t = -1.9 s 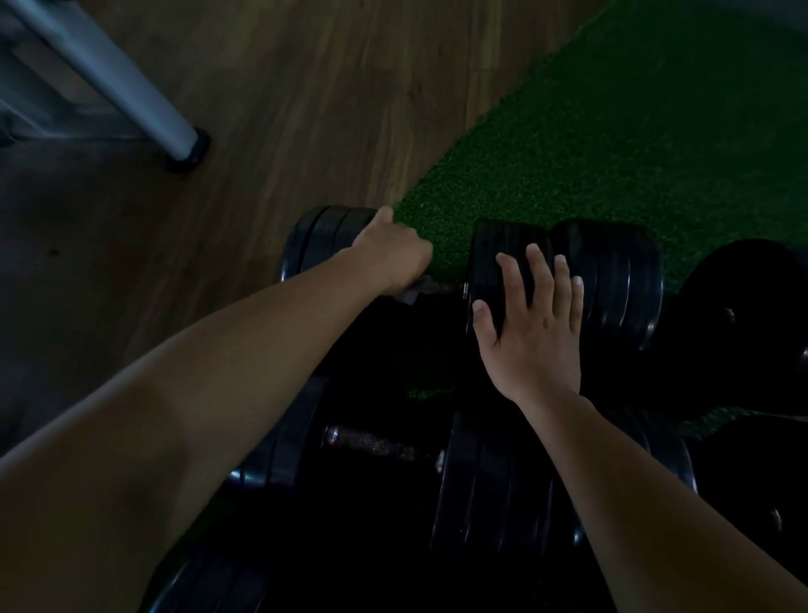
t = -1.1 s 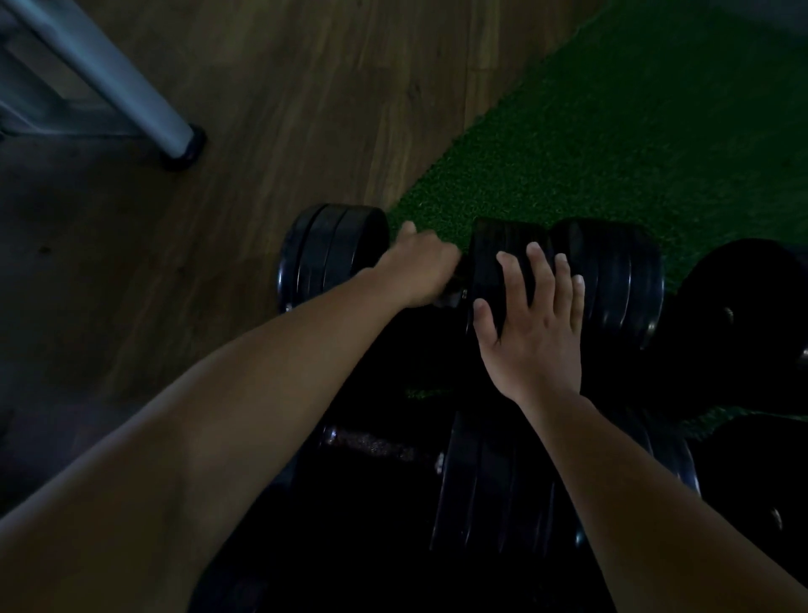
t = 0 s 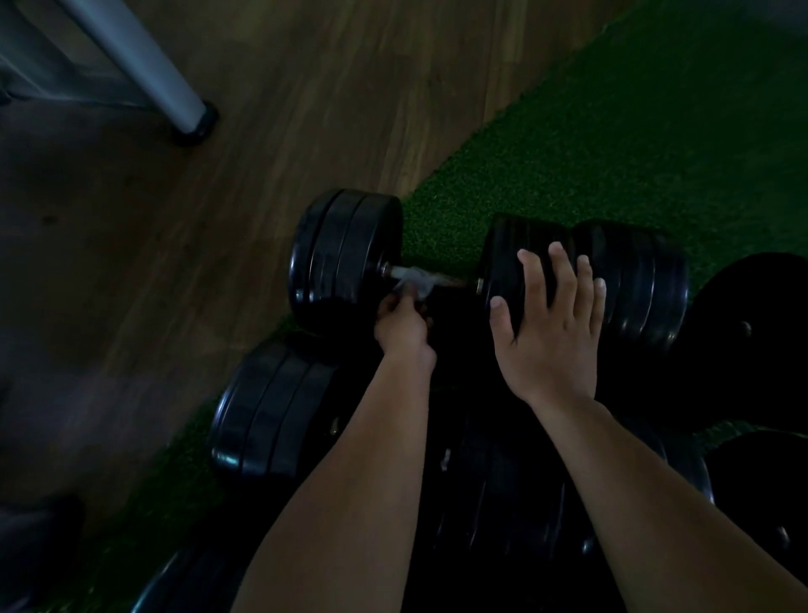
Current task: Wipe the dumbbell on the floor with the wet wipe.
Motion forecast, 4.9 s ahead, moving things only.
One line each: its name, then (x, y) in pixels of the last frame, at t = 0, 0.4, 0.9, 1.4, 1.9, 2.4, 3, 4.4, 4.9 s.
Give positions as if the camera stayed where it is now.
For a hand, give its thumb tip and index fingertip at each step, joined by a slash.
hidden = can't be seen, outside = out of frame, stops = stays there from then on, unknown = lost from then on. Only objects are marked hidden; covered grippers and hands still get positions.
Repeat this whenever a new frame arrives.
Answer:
crumpled white wet wipe: (415, 282) (452, 292) (454, 311) (481, 345) (729, 510) outside outside outside outside
left hand: (414, 284)/(416, 288) (447, 291)/(449, 297) (450, 302)/(449, 308) (483, 330)/(479, 333) (742, 505)/(733, 488) outside outside outside outside
right hand: (503, 299)/(531, 253) (502, 297)/(531, 252) (502, 299)/(531, 251) (565, 365)/(567, 336) outside outside outside outside outside

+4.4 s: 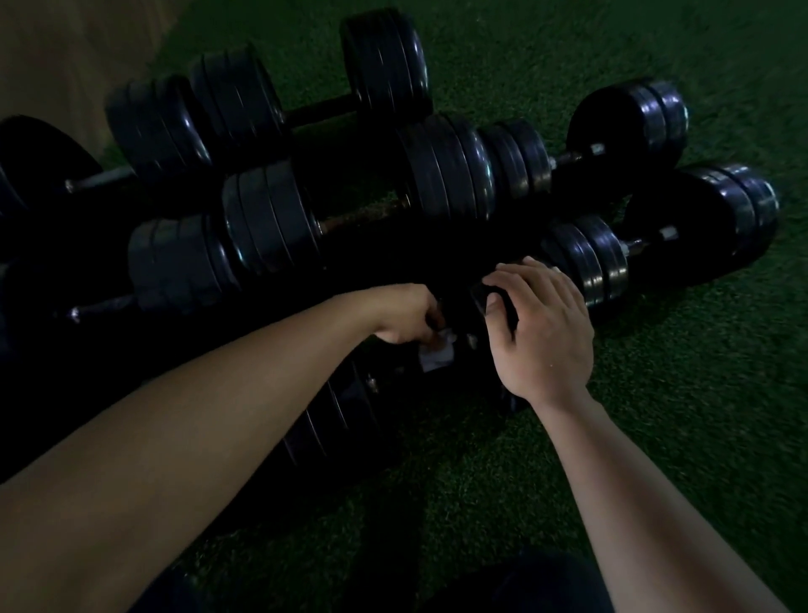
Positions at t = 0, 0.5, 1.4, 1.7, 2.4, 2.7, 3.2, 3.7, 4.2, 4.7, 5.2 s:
crumpled white wet wipe: (437, 353) (397, 376) (451, 349) (408, 361) (427, 366) (440, 352) (465, 355) (448, 376) (456, 365) (426, 377) (393, 394)
left hand: (440, 339)/(443, 337) (399, 376)/(388, 359) (457, 340)/(452, 337) (415, 351)/(403, 354) (435, 350)/(432, 345) (445, 346)/(436, 339) (440, 375)/(466, 360) (396, 369)/(395, 343) (394, 360)/(394, 353) stops
right hand: (499, 292)/(494, 276) (499, 294)/(495, 277) (499, 293)/(493, 278) (500, 292)/(493, 276) (497, 294)/(494, 279) (487, 339)/(491, 335) (456, 363)/(461, 360) (446, 375)/(451, 376) (458, 367)/(458, 358) (423, 379)/(426, 376) (392, 394)/(397, 390)

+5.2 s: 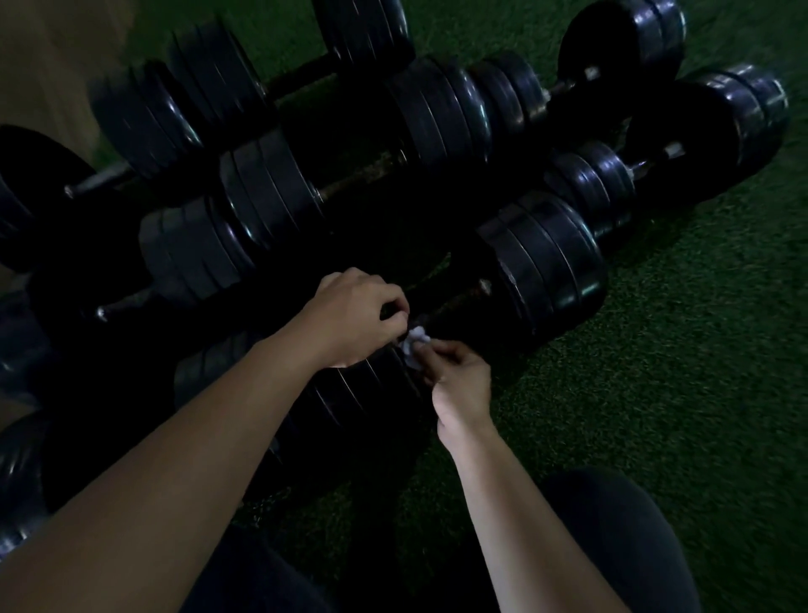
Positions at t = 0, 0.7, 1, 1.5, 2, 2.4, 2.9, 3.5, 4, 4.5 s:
crumpled white wet wipe: (415, 346) (434, 332) (464, 314) (422, 336) (447, 304) (433, 305) (406, 320) (392, 194) (366, 137) (383, 151)
left hand: (409, 306)/(410, 306) (408, 318)/(391, 284) (399, 325)/(384, 288) (398, 325)/(384, 293) (399, 325)/(384, 293) (397, 325)/(383, 293) (399, 317)/(395, 283) (388, 197)/(383, 177) (365, 128)/(367, 120) (372, 143)/(388, 130)
right hand: (414, 346)/(418, 342) (437, 329)/(439, 329) (464, 310)/(469, 310) (424, 339)/(426, 339) (455, 323)/(454, 306) (436, 316)/(434, 302) (415, 319)/(409, 307) (410, 198)/(411, 185) (420, 113)/(417, 105) (420, 114)/(421, 98)

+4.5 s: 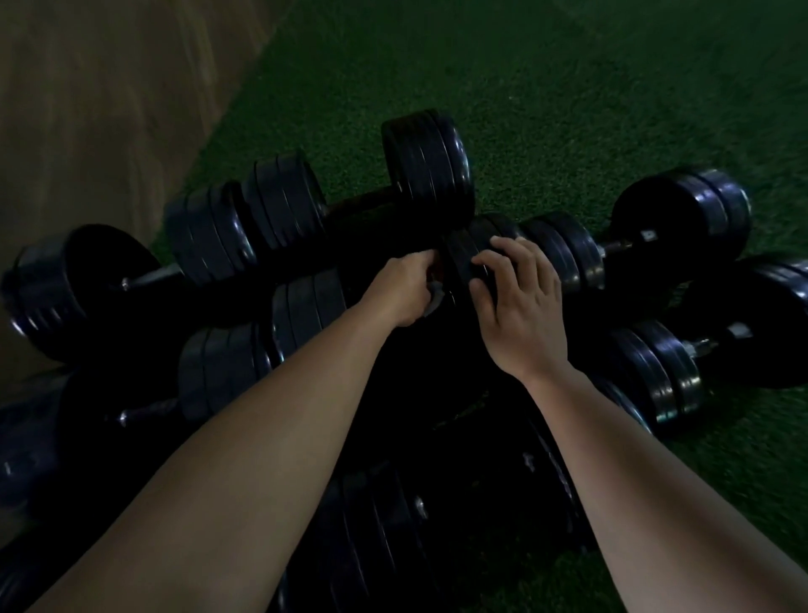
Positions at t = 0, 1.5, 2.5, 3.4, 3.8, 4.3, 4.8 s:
crumpled white wet wipe: (434, 297) (418, 298) (433, 301) (422, 304) (387, 313) (423, 304) (435, 301)
left hand: (424, 289)/(442, 276) (415, 296)/(417, 286) (433, 296)/(429, 289) (418, 300)/(419, 292) (379, 320)/(381, 311) (423, 294)/(422, 287) (429, 293)/(429, 289)

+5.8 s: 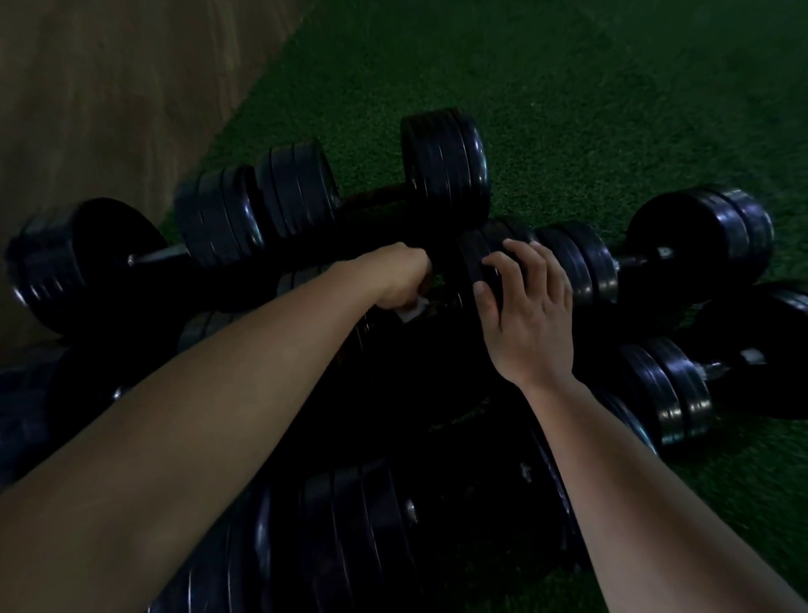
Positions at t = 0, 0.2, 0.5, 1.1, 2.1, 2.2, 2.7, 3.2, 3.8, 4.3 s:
crumpled white wet wipe: (412, 308) (381, 318) (407, 302) (437, 315) (430, 328) (431, 327) (429, 323) (430, 322) (439, 322) (401, 332)
left hand: (413, 301)/(410, 295) (379, 308)/(376, 306) (412, 294)/(415, 294) (433, 317)/(439, 309) (377, 283)/(377, 275) (378, 284)/(375, 279) (376, 284)/(373, 286) stops
right hand: (486, 282)/(495, 260) (486, 283)/(494, 260) (480, 289)/(492, 263) (456, 315)/(430, 314) (419, 333)/(428, 322) (424, 328)/(429, 318) (424, 325)/(431, 318) (425, 322)/(435, 318) (436, 320)/(446, 319) (401, 334)/(401, 327)

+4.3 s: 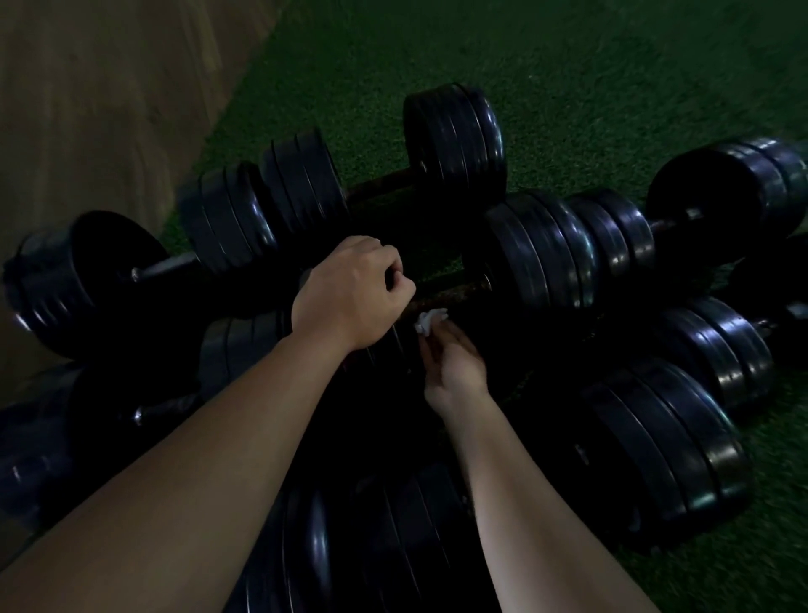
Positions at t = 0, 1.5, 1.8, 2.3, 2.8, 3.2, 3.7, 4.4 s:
crumpled white wet wipe: (431, 321) (444, 317) (414, 329) (413, 319) (413, 310) (435, 339) (454, 311) (413, 327)
right hand: (430, 323)/(430, 315) (436, 318)/(444, 312) (405, 334)/(406, 330) (401, 337)/(397, 306) (425, 326)/(418, 304) (438, 337)/(435, 335) (452, 315)/(453, 307) (410, 327)/(404, 332)

